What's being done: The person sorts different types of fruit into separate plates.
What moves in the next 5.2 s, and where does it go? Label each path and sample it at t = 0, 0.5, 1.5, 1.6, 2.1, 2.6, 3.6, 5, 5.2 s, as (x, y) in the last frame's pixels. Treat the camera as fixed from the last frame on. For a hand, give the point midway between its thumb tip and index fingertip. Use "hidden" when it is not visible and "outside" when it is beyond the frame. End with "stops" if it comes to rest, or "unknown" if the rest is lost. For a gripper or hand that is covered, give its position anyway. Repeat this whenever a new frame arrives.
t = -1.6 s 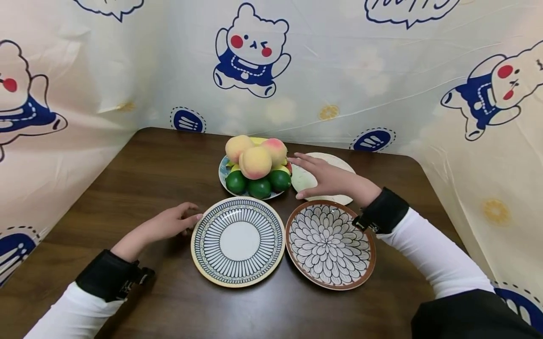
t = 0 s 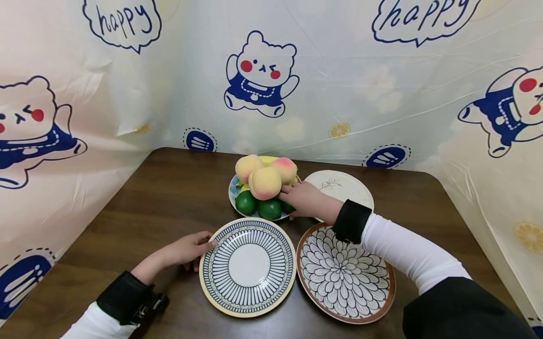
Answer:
green avocado: (288, 205) (289, 204) (310, 197) (312, 196) (309, 197) (267, 242) (252, 268) (252, 274) (256, 269)
right hand: (281, 208) (285, 206) (304, 201) (306, 200) (298, 202) (261, 255) (244, 285) (241, 283) (235, 253)

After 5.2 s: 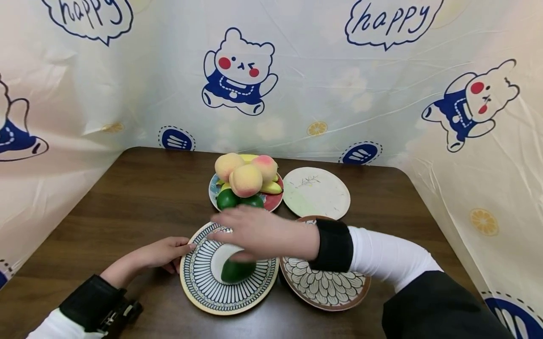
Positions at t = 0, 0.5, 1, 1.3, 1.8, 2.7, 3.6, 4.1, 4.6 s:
green avocado: (227, 200) (227, 197) (226, 195) (225, 194) (224, 194) (224, 195) (212, 204) stops
right hand: (217, 251) (205, 204) (215, 217) (215, 212) (214, 209) (214, 206) (205, 213) stops

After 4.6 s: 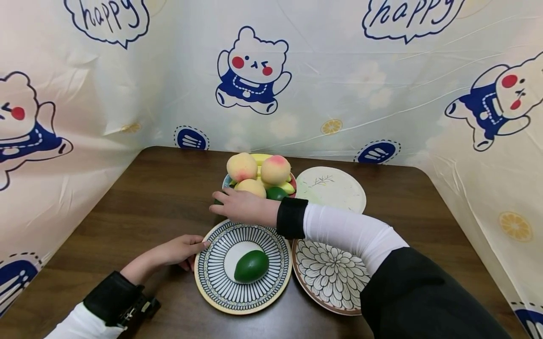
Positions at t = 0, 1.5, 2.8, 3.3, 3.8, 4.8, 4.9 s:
green avocado: (222, 202) (219, 201) (218, 294) (223, 291) (229, 291) (245, 289) (245, 289)
right hand: (215, 214) (211, 217) (212, 313) (216, 311) (223, 307) (238, 233) (242, 210)

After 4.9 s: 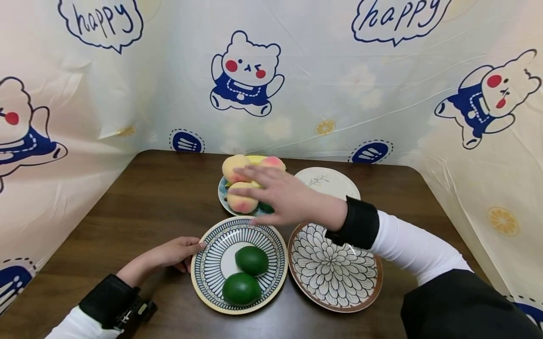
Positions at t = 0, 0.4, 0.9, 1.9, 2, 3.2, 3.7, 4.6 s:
green avocado: (266, 204) (266, 204) (266, 204) (267, 201) (267, 201) (263, 201) (266, 198) (271, 166)
right hand: (237, 210) (256, 189) (261, 200) (261, 204) (260, 203) (256, 200) (260, 199) (261, 164)

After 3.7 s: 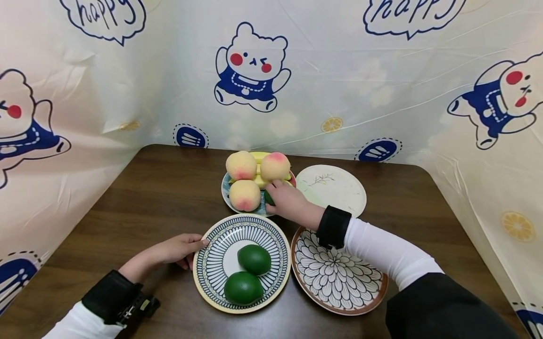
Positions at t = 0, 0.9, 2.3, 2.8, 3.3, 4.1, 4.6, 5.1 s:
green avocado: (270, 197) (276, 164) (218, 229) (214, 244) (216, 256) (224, 255) stops
right hand: (264, 197) (266, 162) (204, 233) (203, 249) (206, 262) (244, 207) (380, 224) (374, 266)

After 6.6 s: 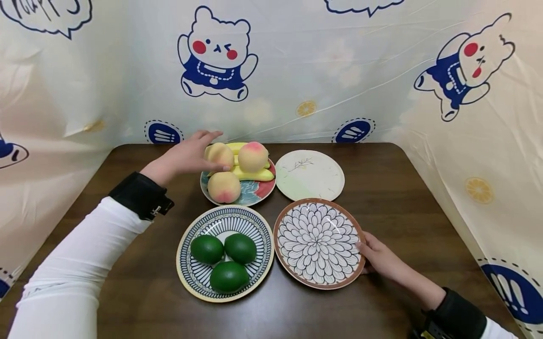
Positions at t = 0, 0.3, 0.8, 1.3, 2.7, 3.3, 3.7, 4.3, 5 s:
yellow-pink peach: (219, 157) (219, 157) (220, 158) (221, 158) (223, 141) (250, 122) (281, 123) (332, 175) (323, 230)
left hand: (223, 150) (224, 150) (228, 150) (227, 152) (229, 140) (260, 126) (295, 130) (344, 185) (330, 240)

